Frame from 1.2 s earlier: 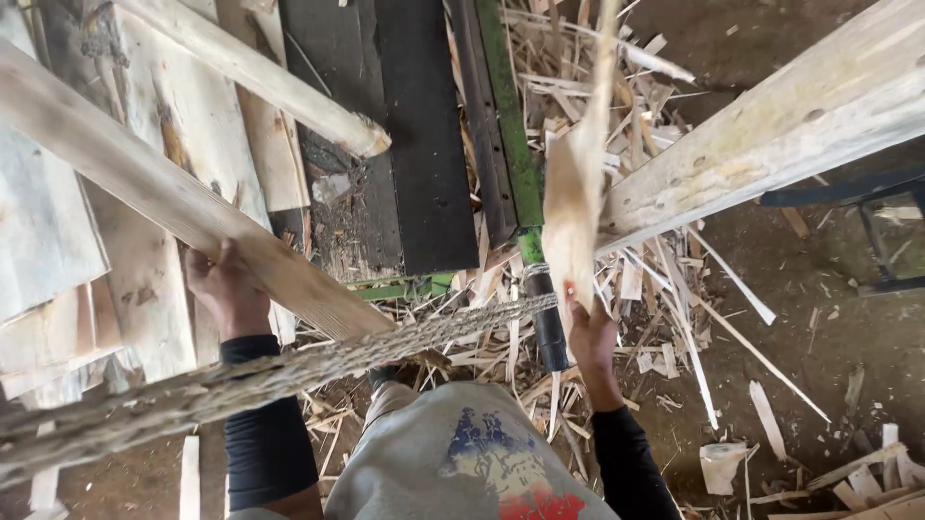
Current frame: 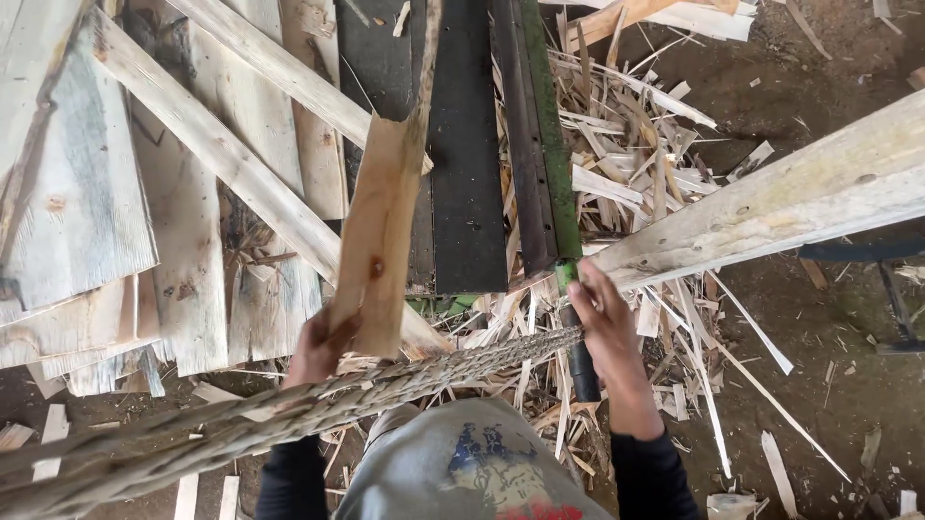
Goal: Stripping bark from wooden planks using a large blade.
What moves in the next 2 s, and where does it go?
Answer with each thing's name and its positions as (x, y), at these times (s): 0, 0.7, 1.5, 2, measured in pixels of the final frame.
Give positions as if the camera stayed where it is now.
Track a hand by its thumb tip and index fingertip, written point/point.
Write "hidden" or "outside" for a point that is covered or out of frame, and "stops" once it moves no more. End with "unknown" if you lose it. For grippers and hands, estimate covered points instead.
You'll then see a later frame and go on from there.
short thin wood sheet with a knot: (379, 231) (372, 271) (409, 158) (359, 136)
large green lever blade with black handle: (541, 166) (547, 173) (540, 185) (530, 188)
left hand: (354, 322)/(359, 313) (259, 342)/(261, 320) (341, 144)/(321, 129) (281, 151)/(272, 151)
right hand: (571, 285)/(584, 261) (546, 349)/(572, 286) (550, 340)/(564, 322) (533, 338)/(549, 324)

